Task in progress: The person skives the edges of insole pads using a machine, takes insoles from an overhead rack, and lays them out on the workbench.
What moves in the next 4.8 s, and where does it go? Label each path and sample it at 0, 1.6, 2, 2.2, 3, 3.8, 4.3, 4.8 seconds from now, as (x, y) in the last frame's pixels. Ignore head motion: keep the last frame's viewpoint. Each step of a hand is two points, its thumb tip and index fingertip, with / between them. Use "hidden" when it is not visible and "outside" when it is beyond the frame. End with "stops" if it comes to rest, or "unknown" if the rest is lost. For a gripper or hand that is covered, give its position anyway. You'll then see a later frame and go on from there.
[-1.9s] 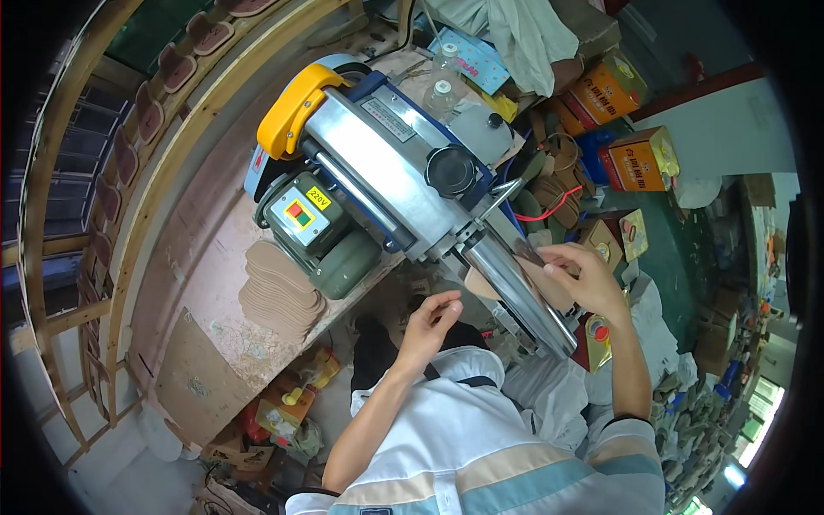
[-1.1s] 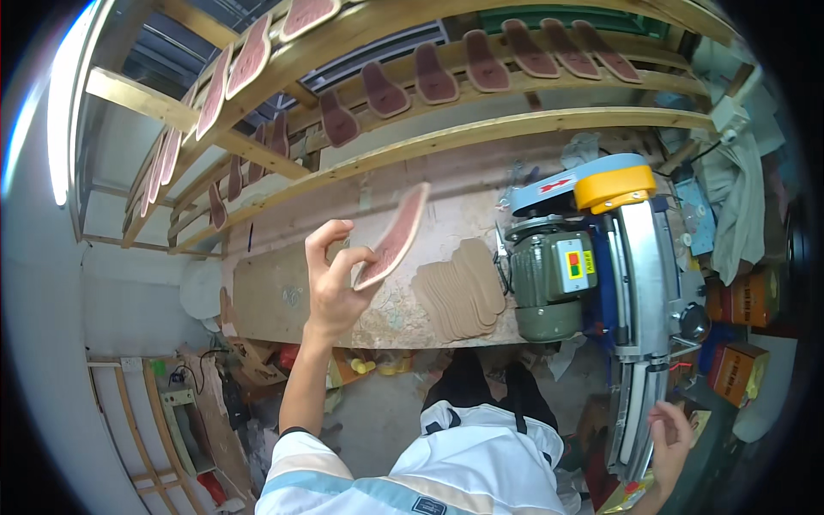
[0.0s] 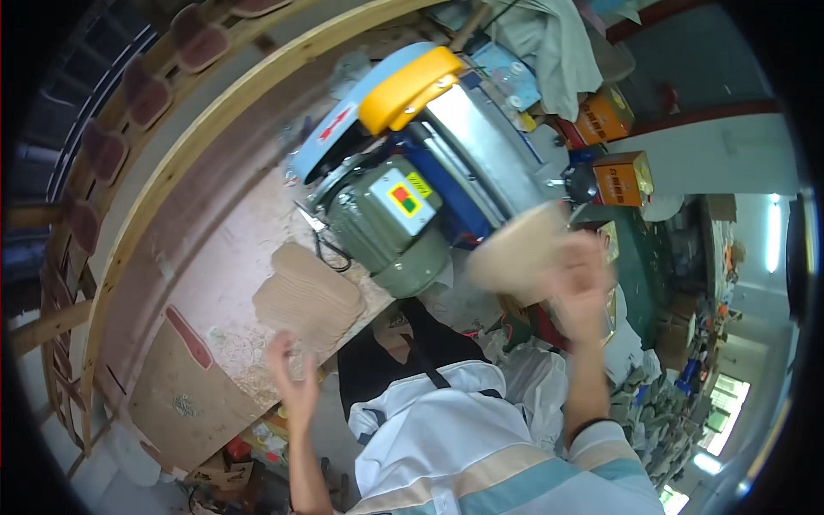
tan insole with red pad: (518, 251) (158, 269) (173, 262) stops
tan insole with red pad: hidden (302, 271) (302, 271) (305, 269) (606, 258) (381, 343) (174, 231) (190, 232)
left hand: (314, 358)/(288, 337) (176, 282)/(165, 275) (206, 337)/(178, 325) (230, 345)/(201, 335) (477, 328)/(475, 315) (353, 361)/(340, 351) (184, 253)/(177, 244) (211, 264)/(198, 254)
right hand: (538, 273)/(554, 239) (426, 357)/(420, 347) (333, 271)/(340, 251) (330, 270)/(337, 252) (605, 254)/(598, 236) (612, 284)/(605, 271) (428, 384)/(418, 369) (367, 365)/(360, 351)

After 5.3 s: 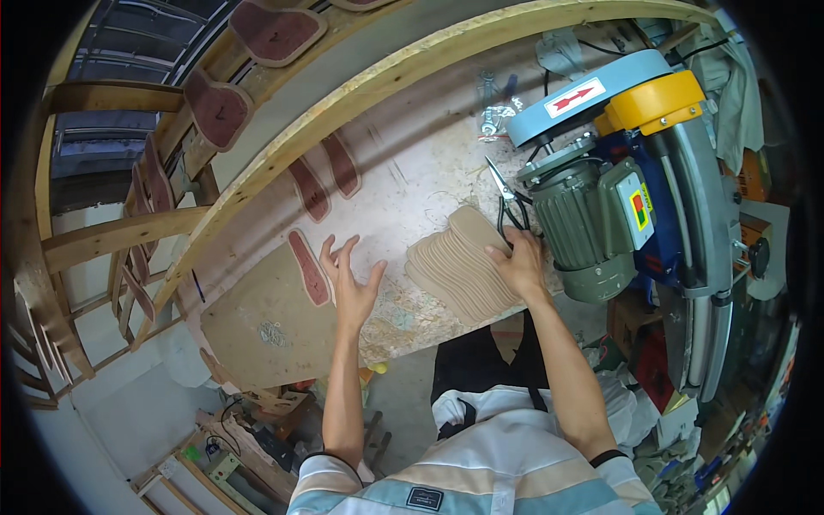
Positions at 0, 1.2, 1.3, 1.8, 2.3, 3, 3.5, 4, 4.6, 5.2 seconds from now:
tan insole with red pad: (482, 239) (580, 362) (719, 325) (706, 332) (642, 366) (387, 133) stops
tan insole with red pad: hidden hidden hidden hidden hidden (486, 244) (499, 236) (744, 328) (686, 340) (433, 126)
left hand: (385, 264)/(359, 237) (448, 324)/(441, 272) (495, 331)/(495, 289) (655, 338)/(650, 323) (620, 374)/(615, 362) (380, 165)/(376, 148) (388, 246)/(365, 221) (576, 345)/(578, 332) (667, 338)/(658, 329) (434, 173)/(429, 160)
right hand: (493, 249)/(509, 227) (611, 351)/(626, 319) (719, 347)/(733, 321) (721, 330)/(721, 314) (733, 358)/(733, 345) (498, 330)/(497, 317) (502, 250)/(516, 231) (749, 331)/(753, 319) (735, 326)/(733, 316) (664, 395)/(664, 384)

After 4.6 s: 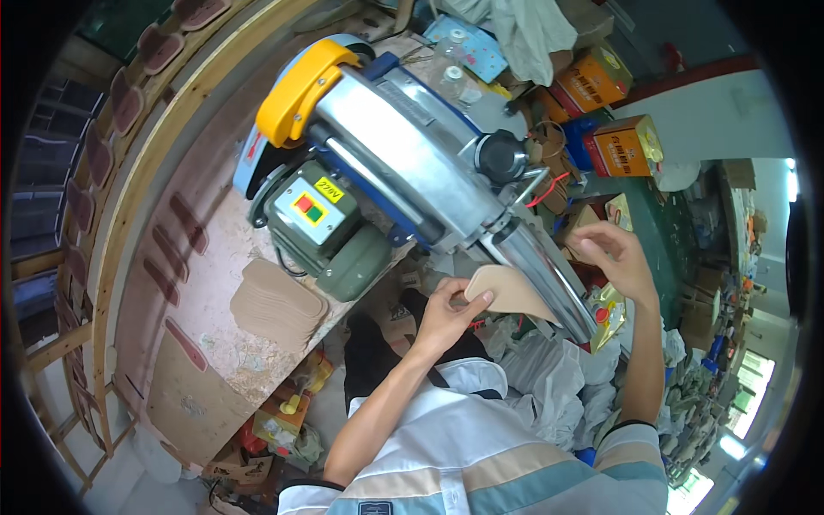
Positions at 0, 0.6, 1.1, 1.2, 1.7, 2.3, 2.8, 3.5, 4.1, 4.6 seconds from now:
tan insole with red pad: (512, 291) (196, 214) (215, 188) stops
tan insole with red pad: hidden (302, 281) (302, 281) (299, 279) (462, 271) (519, 276) (332, 354) (215, 323) stops
tan insole with red pad: hidden hidden hidden hidden hidden hidden hidden (286, 282) (303, 279) (321, 303)
fanned stack of tan insoles: (278, 305) (278, 305) (278, 305) (278, 305) (278, 305) (278, 305) (278, 305) (278, 305) (282, 306) (297, 311)
left hand: (489, 297)/(482, 290) (215, 244)/(204, 238) (230, 243)/(207, 225) (225, 266)/(200, 251) (251, 324)/(233, 310) (479, 312)/(474, 293) (320, 378)/(308, 371) (232, 359)/(223, 349) (254, 295)/(242, 286) (283, 285)/(267, 283)
right hand: (586, 247)/(579, 237) (486, 362)/(482, 350) (310, 296)/(315, 277) (309, 295)/(317, 276) (474, 301)/(490, 260) (586, 253)/(580, 239) (582, 300)/(577, 285) (303, 313)/(300, 292) (310, 300)/(320, 268) (337, 314)/(342, 295)

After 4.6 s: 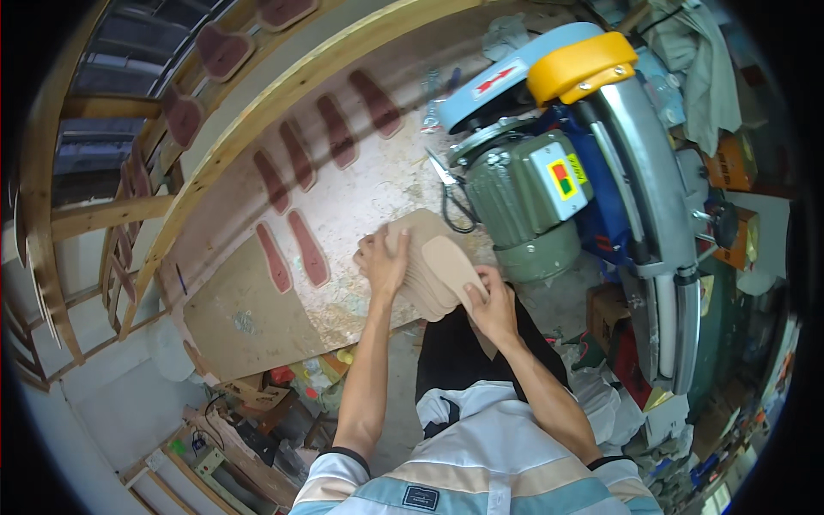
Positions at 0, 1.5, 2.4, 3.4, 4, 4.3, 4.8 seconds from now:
tan insole with red pad: (455, 269) (500, 368) (338, 231) stops
tan insole with red pad: hidden hidden (460, 253) (447, 263) (697, 315) (648, 326) (362, 356)
left hand: (416, 235)/(391, 227) (485, 381)/(475, 371) (355, 289)/(333, 267) (397, 287)/(373, 266) (598, 334)/(600, 320) (630, 329)/(619, 317) (363, 370)/(352, 368)
right hand: (471, 287)/(482, 270) (694, 361)/(695, 340) (459, 267)/(474, 240) (466, 289)/(473, 266) (700, 317)/(702, 297) (711, 317)/(711, 303) (621, 355)/(619, 337)

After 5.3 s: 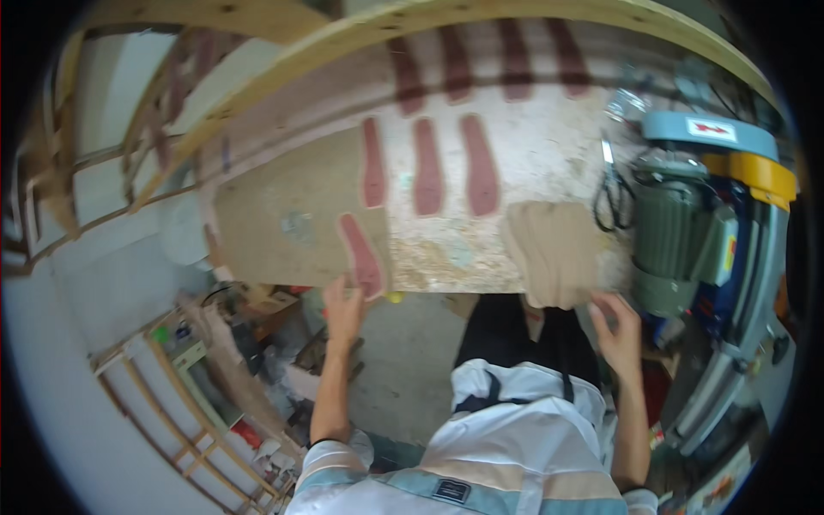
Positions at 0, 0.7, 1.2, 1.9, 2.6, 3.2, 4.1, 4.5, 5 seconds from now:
tan insole with red pad: (578, 250) (578, 244) (745, 390) (685, 389) (402, 260) stops
tan insole with red pad: hidden hidden hidden hidden (569, 252) (567, 245) (738, 394) (700, 381) (644, 391)
left hand: (358, 301)/(357, 289) (421, 293)/(399, 268) (622, 348)/(630, 332) (674, 377)/(667, 371) (400, 305)/(402, 296) (415, 313)/(408, 292) (652, 383)/(660, 362) (683, 382)/(677, 367) (613, 395)/(611, 382)
right hand: (594, 307)/(597, 294) (578, 261)/(593, 244) (739, 402)/(752, 389) (728, 407)/(734, 392) (594, 346)/(592, 331) (556, 264)/(583, 239) (724, 409)/(742, 396) (720, 408)/(730, 394) (720, 423)/(726, 410)

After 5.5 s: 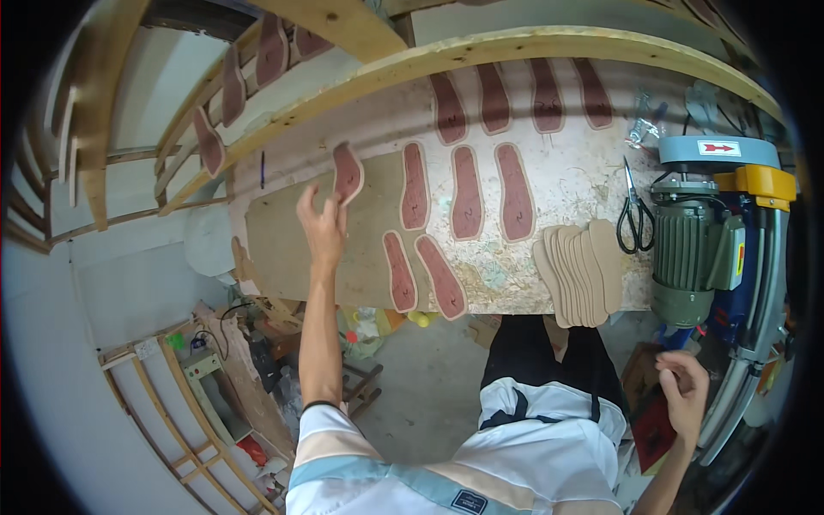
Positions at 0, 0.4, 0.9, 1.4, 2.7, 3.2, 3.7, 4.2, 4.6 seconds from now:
tan insole with red pad: (346, 175) (382, 179) stops
tan insole with red pad: (605, 264) (605, 264) (606, 265) hidden (594, 195) (386, 110) (422, 96) stops
tan insole with red pad: hidden hidden hidden hidden hidden (598, 272) (597, 270) (661, 326) (751, 410)
left hand: (347, 209)/(340, 201) (361, 224)/(356, 207) (408, 263)/(380, 240) (616, 354)/(623, 331) (550, 236)/(558, 219) (387, 127)/(388, 111) (394, 143)/(387, 108) (463, 271)/(447, 236) (642, 376)/(655, 351)
right hand: (662, 375)/(665, 360) (609, 301)/(615, 289) (605, 277)/(621, 268) unknown

